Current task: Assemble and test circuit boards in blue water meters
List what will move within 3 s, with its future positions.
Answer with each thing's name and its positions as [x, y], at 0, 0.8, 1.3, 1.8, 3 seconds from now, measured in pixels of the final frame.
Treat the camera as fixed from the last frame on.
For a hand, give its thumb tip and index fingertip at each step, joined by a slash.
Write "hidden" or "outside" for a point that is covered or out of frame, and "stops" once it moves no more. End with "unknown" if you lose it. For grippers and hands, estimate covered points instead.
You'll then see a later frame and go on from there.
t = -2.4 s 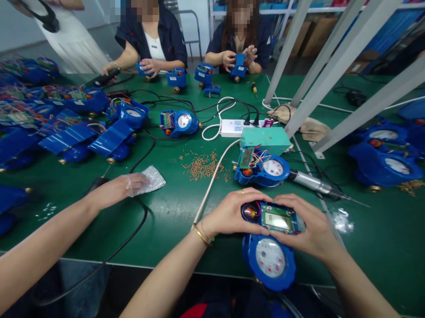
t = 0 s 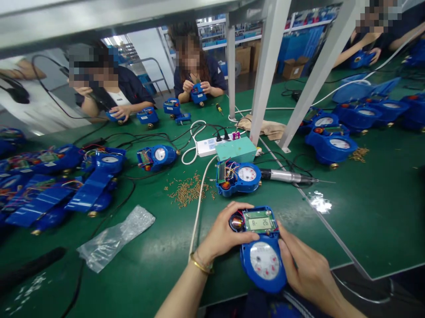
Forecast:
blue water meter with LCD board: [261, 247] [261, 261] [245, 276] [248, 283] [251, 272]
left hand: [263, 241]/[254, 209] [269, 268]/[254, 227] [252, 277]/[237, 236] [252, 277]/[239, 235] [253, 268]/[240, 231]
right hand: [282, 245]/[275, 222] [225, 210]/[216, 212] [213, 213]/[214, 209] [214, 214]/[215, 211] [268, 261]/[262, 263]

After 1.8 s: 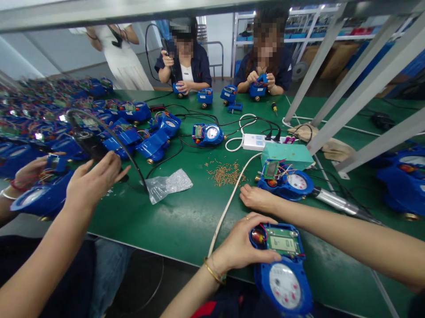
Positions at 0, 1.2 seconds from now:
right hand: [243, 201]/[244, 199] [304, 261]/[297, 260]

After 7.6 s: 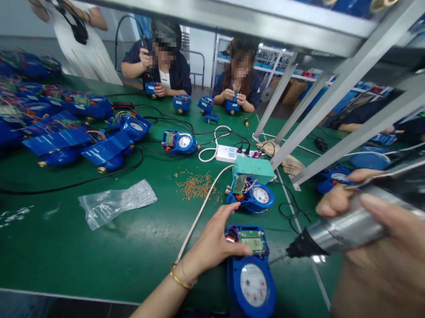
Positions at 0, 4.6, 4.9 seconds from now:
left hand: [256, 250]/[246, 207] [243, 258]/[233, 244] [234, 241]/[236, 223]

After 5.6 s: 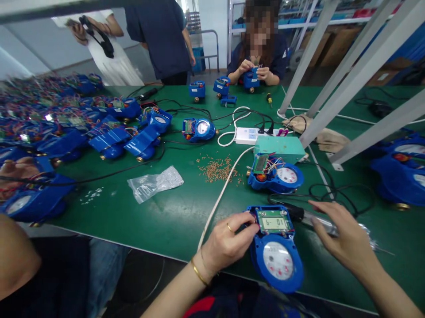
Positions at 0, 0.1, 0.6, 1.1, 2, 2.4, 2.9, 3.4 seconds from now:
left hand: [253, 232]/[261, 229] [254, 235]/[261, 231] [262, 245]/[266, 240] [266, 228]/[256, 222] [260, 237]/[254, 237] [259, 232]/[263, 232] [255, 224]/[252, 211] [259, 230]/[251, 208]
right hand: [306, 219]/[304, 203] [305, 223]/[301, 207] [277, 231]/[278, 205] [275, 230]/[278, 204] [277, 230]/[278, 205] [278, 230]/[280, 204] [279, 230]/[280, 205] [282, 233]/[282, 207]

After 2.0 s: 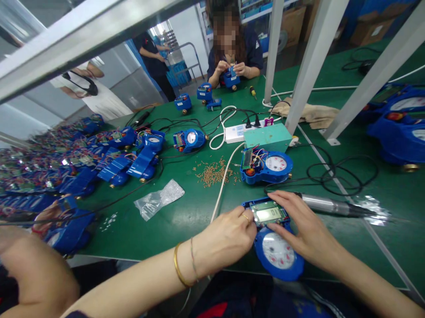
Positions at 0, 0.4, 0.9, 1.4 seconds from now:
left hand: [253, 231]/[250, 232] [252, 227]/[256, 226] [251, 220]/[248, 207] [255, 225]/[247, 205]

